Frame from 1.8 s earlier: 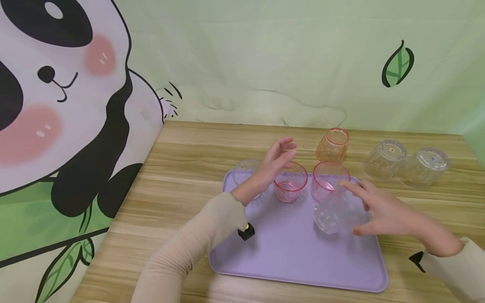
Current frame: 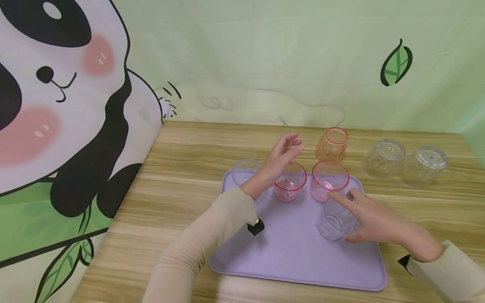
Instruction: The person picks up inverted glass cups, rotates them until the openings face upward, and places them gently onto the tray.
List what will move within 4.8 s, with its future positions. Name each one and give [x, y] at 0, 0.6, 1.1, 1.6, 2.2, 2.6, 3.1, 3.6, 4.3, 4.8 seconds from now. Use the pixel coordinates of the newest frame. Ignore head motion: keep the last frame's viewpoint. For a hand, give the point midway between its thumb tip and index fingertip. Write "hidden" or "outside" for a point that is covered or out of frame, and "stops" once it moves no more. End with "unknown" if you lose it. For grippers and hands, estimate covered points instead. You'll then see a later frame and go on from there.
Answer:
left hand: [293, 142] [288, 144] [287, 149] [284, 156] [281, 159] [280, 162] [277, 163] [276, 164] [274, 164] [272, 164]
right hand: [326, 212] [324, 205] [331, 187] [336, 166] [336, 153] [334, 149] [332, 144] [332, 140] [327, 137] [325, 138]

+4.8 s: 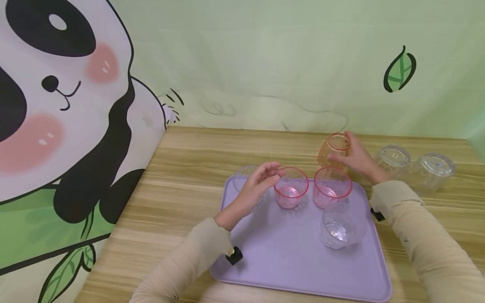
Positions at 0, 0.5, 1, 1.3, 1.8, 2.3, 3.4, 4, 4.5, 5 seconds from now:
pink glass cup: [334, 151] [335, 151] [335, 151] [335, 152] [338, 147] [341, 142] [334, 140] [324, 143] [312, 149] [303, 152]
right hand: [327, 144] [326, 146] [329, 143] [327, 143] [331, 139] [334, 135] [328, 135] [318, 138] [310, 142] [308, 143]

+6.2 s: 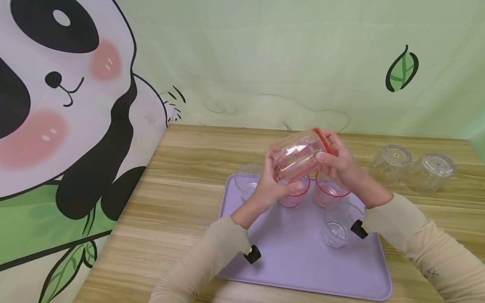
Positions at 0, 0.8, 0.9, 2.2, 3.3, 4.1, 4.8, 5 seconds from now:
pink glass cup: [300, 155] [297, 157] [296, 157] [291, 196] [294, 217] [295, 221] stops
left hand: [283, 160] [278, 156] [277, 156] [286, 195] [288, 209] [287, 214] stops
right hand: [306, 145] [302, 154] [301, 155] [315, 162] [319, 162] [321, 160] stops

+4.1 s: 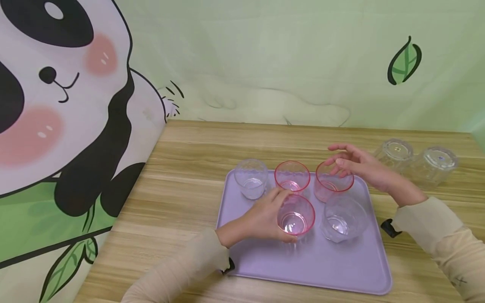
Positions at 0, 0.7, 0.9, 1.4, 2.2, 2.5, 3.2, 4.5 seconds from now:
left hand: [288, 210] [288, 211] [289, 210] [289, 209] [280, 198] [279, 193] [276, 190] [276, 190]
right hand: [322, 156] [324, 155] [325, 155] [331, 152] [346, 146] [353, 145] [365, 139] [385, 133]

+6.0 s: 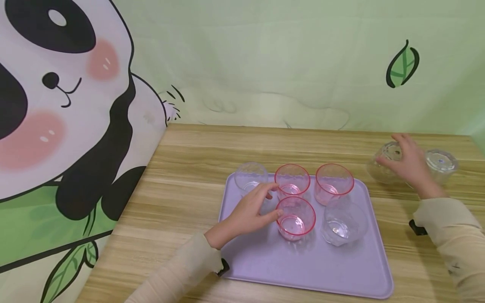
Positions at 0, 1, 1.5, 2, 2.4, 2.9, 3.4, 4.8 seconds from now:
clear glass cup: [388, 162] [386, 162] [385, 162] [384, 160] [383, 156] [379, 152] [374, 148] [353, 143]
left hand: [274, 195] [274, 195] [274, 195] [274, 195] [275, 194] [277, 191] [278, 186] [286, 175]
right hand: [370, 145] [368, 147] [368, 150] [368, 146] [368, 144] [365, 140] [361, 137] [347, 131]

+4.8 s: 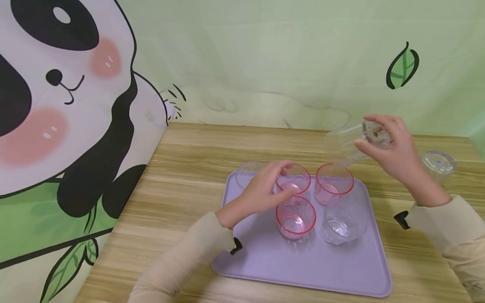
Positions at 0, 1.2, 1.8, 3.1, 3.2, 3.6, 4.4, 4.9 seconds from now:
clear glass cup: [355, 143] [337, 148] [328, 154] [315, 165] [314, 166] [306, 167] [283, 173] [274, 176]
left hand: [288, 175] [293, 168] [293, 161] [299, 168] [299, 168] [293, 167] [277, 172] [267, 174]
right hand: [348, 131] [337, 136] [333, 139] [325, 147] [323, 148] [325, 152] [332, 156] [335, 156]

